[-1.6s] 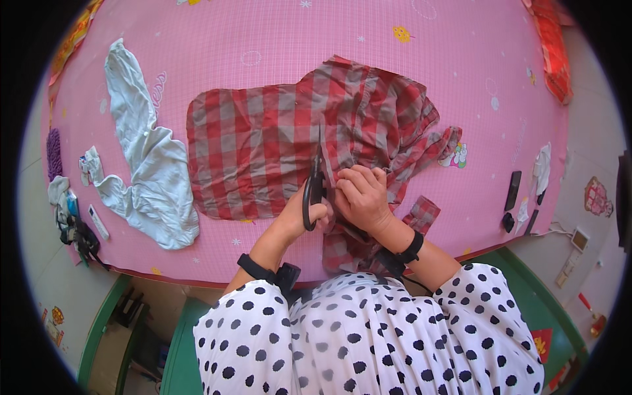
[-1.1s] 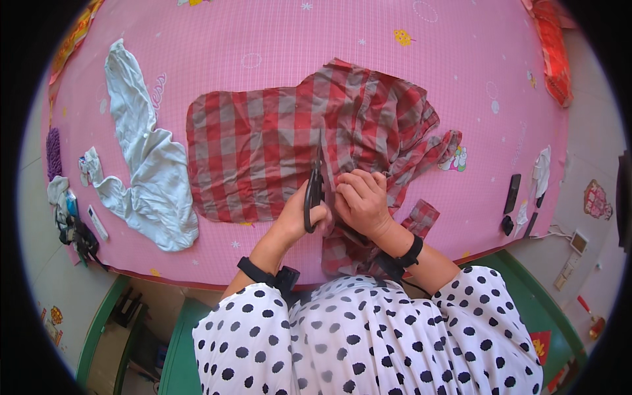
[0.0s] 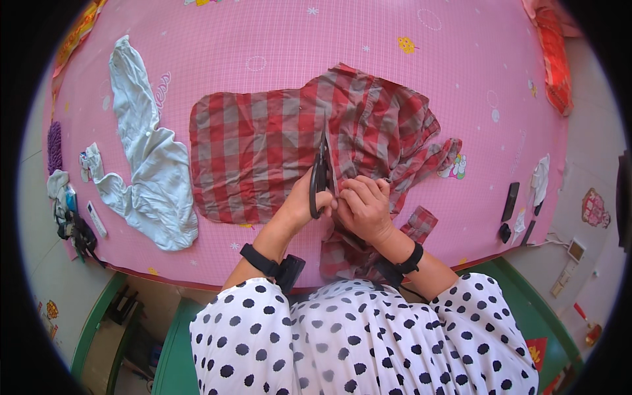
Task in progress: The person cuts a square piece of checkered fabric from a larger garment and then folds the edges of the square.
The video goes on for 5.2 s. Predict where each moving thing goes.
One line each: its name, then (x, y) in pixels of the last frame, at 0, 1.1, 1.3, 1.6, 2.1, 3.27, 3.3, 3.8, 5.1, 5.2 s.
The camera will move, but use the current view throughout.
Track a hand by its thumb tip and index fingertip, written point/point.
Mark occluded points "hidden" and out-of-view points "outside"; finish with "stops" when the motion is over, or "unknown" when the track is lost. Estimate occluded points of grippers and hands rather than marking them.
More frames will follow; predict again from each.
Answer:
black scissors: (322, 161) (251, 87) (261, 107) (310, 200) (320, 180) (340, 161) (341, 161) (344, 160) (354, 153) (354, 153)
red checkered garment: (380, 150) (372, 191) (374, 197) (386, 194) (388, 184) (391, 186) (391, 186) (393, 182) (388, 179) (387, 178)
square checkered fabric piece: (255, 157) (260, 120) (261, 103) (284, 103) stops
left hand: (330, 197)/(333, 178) (222, 114)/(223, 89) (258, 144)/(240, 118) (304, 240)/(305, 217) (317, 216)/(319, 197) (331, 195)/(334, 176) (331, 195)/(334, 176) (333, 190)/(339, 171) (353, 187)/(355, 164) (352, 187)/(354, 164)
right hand: (341, 200)/(344, 195) (369, 200)/(383, 177) (381, 209)/(396, 189) (351, 179)/(357, 163) (361, 157)/(365, 152) (391, 123)/(397, 123) (391, 125)/(395, 125) (386, 127)/(383, 124) (387, 126)/(380, 117) (387, 126)/(379, 116)

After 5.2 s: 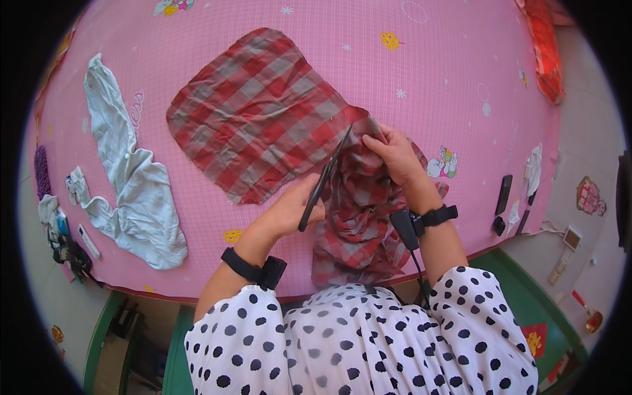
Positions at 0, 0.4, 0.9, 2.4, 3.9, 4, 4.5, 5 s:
black scissors: (326, 173) (323, 175) (332, 170) (338, 157) (195, 220) (197, 233) stops
red checkered garment: (365, 196) (366, 196) (368, 197) (372, 200) (376, 173) (382, 168) (417, 173) (417, 173)
square checkered fabric piece: (256, 117) (256, 117) (256, 117) (256, 117) (256, 117) (249, 121) (300, 188) (291, 211)
left hand: (325, 212)/(328, 183) (322, 214)/(325, 192) (332, 209)/(333, 184) (336, 197)/(339, 175) (216, 285)/(193, 269) (253, 276)/(234, 256) (296, 314)/(299, 302) (279, 336)/(276, 334)
right hand: (362, 138)/(353, 127) (363, 134)/(353, 125) (364, 136)/(354, 128) (357, 140)/(349, 131) (357, 287)/(358, 264) (372, 274)/(376, 255) (354, 306)/(354, 296) (341, 314)/(339, 310)

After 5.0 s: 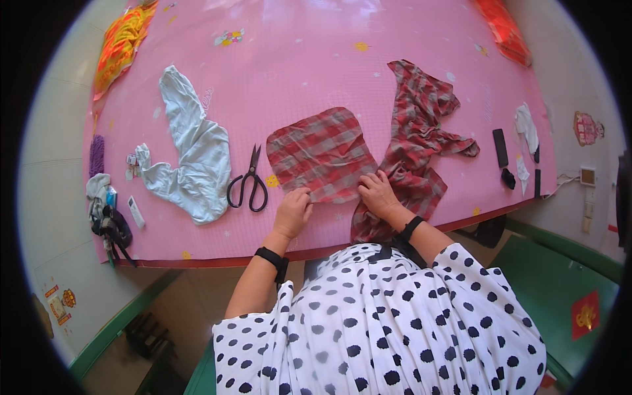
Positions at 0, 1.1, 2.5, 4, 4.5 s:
square checkered fabric piece: (321, 156) (309, 153) (312, 145) (327, 141) (328, 137)
left hand: (310, 207)/(308, 200) (266, 133)/(265, 132) (309, 134)/(309, 113) (355, 89)/(357, 86) (352, 85)/(356, 79)
right hand: (362, 197)/(359, 188) (335, 112)/(330, 102) (334, 119)/(328, 105) (374, 118)/(377, 117) (372, 114)/(375, 113)

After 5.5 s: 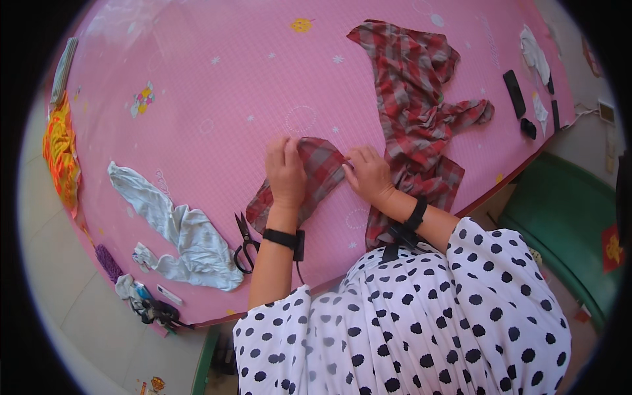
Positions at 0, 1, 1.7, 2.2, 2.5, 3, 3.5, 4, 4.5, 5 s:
black scissors: (247, 242) (247, 242) (247, 242) (247, 242) (247, 242) (247, 242) (247, 242) (247, 242) (247, 242) (250, 256)
square checkered fabric piece: (307, 180) (276, 207) (278, 232) (298, 208) (301, 206) (276, 248) (285, 192) (283, 170) (278, 174) (287, 191)
left hand: (298, 153)/(295, 136) (290, 228)/(261, 206) (291, 255)/(256, 240) (293, 260)/(290, 254) (290, 257)/(289, 256) (235, 265)/(237, 259) (275, 197)/(269, 175) (274, 193)/(272, 166) (296, 234)/(275, 210) (253, 287)/(236, 283)
right hand: (344, 168)/(347, 157) (298, 204)/(288, 169) (301, 223)/(290, 192) (335, 222)/(324, 217) (332, 217)/(329, 215) (318, 236)/(317, 232) (337, 188)/(329, 178) (334, 222)/(323, 213) (299, 212)/(281, 187) (302, 238)/(284, 228)

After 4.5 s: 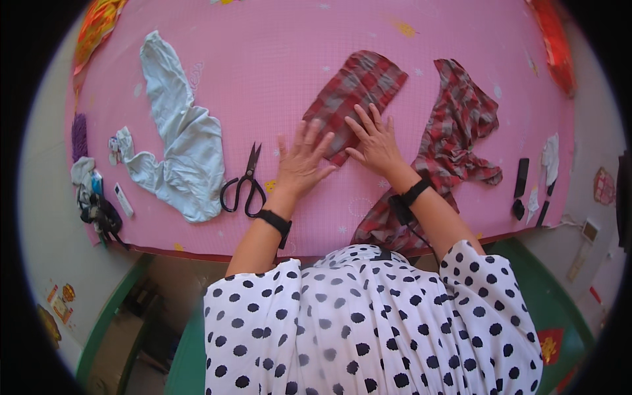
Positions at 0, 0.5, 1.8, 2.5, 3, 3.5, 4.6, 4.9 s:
black scissors: (248, 180) (243, 183) (338, 216) (320, 216) (333, 216) (336, 217) (302, 290) (320, 293)
square checkered fabric piece: (354, 105) (351, 124) (350, 156) (341, 158) (335, 158) (342, 157) (303, 264) (297, 272)
left hand: (332, 169)/(331, 135) (244, 210)/(229, 197) (354, 237)/(350, 221) (331, 237)/(322, 227) (341, 239)/(336, 231) (346, 239)/(342, 226) (315, 310)/(307, 300) (326, 312)/(319, 301)
right hand: (347, 150)/(348, 118) (333, 178)/(327, 157) (336, 194)/(332, 190) (311, 166)/(299, 154) (328, 198)/(320, 192) (331, 196)/(324, 190) (302, 284)/(296, 284) (300, 287)/(296, 288)

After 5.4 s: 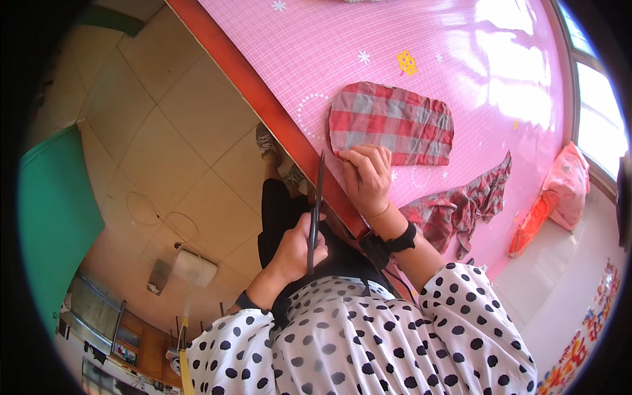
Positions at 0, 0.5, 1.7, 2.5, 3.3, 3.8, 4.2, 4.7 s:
black scissors: (316, 212) (332, 207) (325, 210) (325, 209) (323, 207) (323, 203) stops
square checkered fabric piece: (390, 124) (402, 131) (392, 150) (389, 151) (390, 152) (393, 150) hidden hidden
left hand: (325, 248)/(322, 219) (343, 248)/(340, 221) (334, 247)/(333, 225) (334, 246)/(331, 224) (330, 248)/(330, 225) (330, 242)/(329, 220) stops
right hand: (343, 160)/(344, 154) (350, 174)/(353, 162) (341, 176)/(347, 134) (336, 178)/(343, 136) stops

